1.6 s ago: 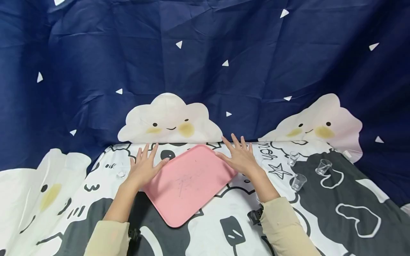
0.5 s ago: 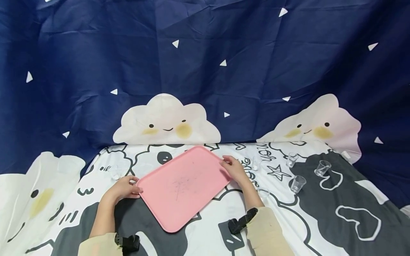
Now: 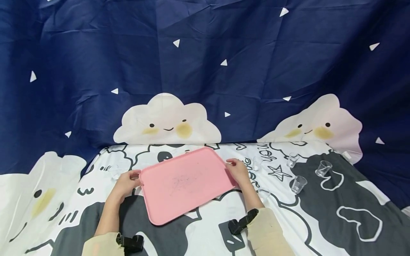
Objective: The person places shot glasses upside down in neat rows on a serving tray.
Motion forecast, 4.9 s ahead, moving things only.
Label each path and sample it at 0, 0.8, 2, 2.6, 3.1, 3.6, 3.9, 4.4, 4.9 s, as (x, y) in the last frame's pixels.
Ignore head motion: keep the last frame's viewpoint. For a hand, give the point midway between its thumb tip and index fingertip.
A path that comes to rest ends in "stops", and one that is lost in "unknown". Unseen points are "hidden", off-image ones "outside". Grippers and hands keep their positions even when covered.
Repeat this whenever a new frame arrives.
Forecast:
left hand: (147, 177) (150, 188) (143, 178) (144, 175) (119, 162) (117, 172) (120, 177) stops
right hand: (230, 162) (231, 164) (228, 171) stops

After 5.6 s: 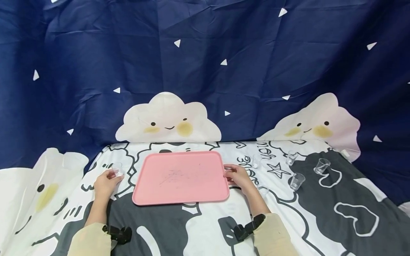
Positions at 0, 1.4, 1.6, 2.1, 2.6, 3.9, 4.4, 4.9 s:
clear shot glass: (118, 169) (138, 154) (138, 155) (139, 160) (141, 162) (145, 169) stops
left hand: (123, 175) (140, 159) (140, 159) (141, 159) (148, 160) (150, 164) (151, 163) (146, 171)

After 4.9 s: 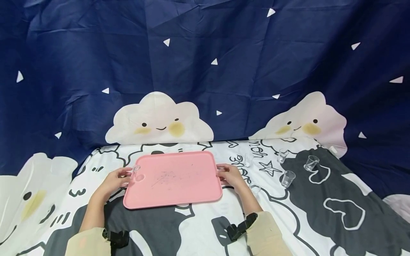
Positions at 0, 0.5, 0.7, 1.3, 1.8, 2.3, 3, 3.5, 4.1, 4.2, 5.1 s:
clear shot glass: (255, 192) (255, 192) (255, 192) (255, 192) (254, 191) (253, 191) (254, 191) (251, 188) (236, 175) (232, 173) (197, 165)
right hand: (221, 169) (223, 162) (227, 152) (253, 173) (254, 188) (257, 194) (256, 196) (253, 192) (238, 180) (234, 177) (199, 167)

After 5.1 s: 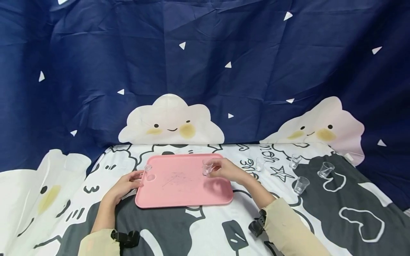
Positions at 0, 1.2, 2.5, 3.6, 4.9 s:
clear shot glass: (208, 167) (181, 164) (170, 165) (160, 171) (160, 171)
right hand: (210, 170) (182, 165) (172, 162) (161, 166) (183, 154)

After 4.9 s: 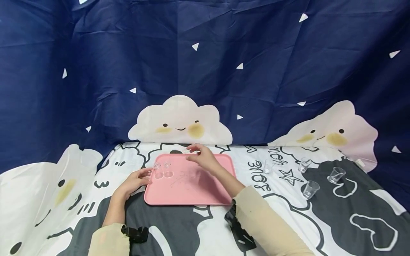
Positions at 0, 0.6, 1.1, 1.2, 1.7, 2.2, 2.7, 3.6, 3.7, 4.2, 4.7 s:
clear shot glass: (268, 167) (268, 167) (268, 167) (268, 167) (268, 167) (268, 167) (268, 167) (263, 163) (261, 161) (243, 157) (227, 154)
right hand: (192, 153) (245, 143) (273, 151) (273, 153) (275, 156) (271, 168) (271, 172) (265, 165) (264, 164) (245, 162) (230, 160)

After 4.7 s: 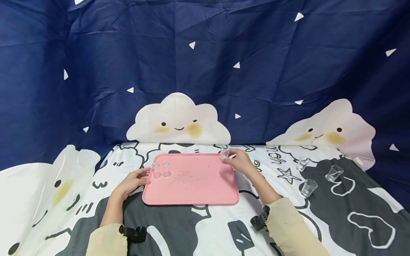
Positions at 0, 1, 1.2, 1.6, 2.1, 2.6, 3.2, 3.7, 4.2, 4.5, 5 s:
clear shot glass: (224, 153) (194, 153) (190, 154) (186, 160) (188, 164) (184, 162) (178, 168) stops
right hand: (228, 159) (198, 160) (195, 161) (193, 164) (190, 163) (186, 159) (179, 163) (179, 163) (179, 161) (187, 158) (226, 154)

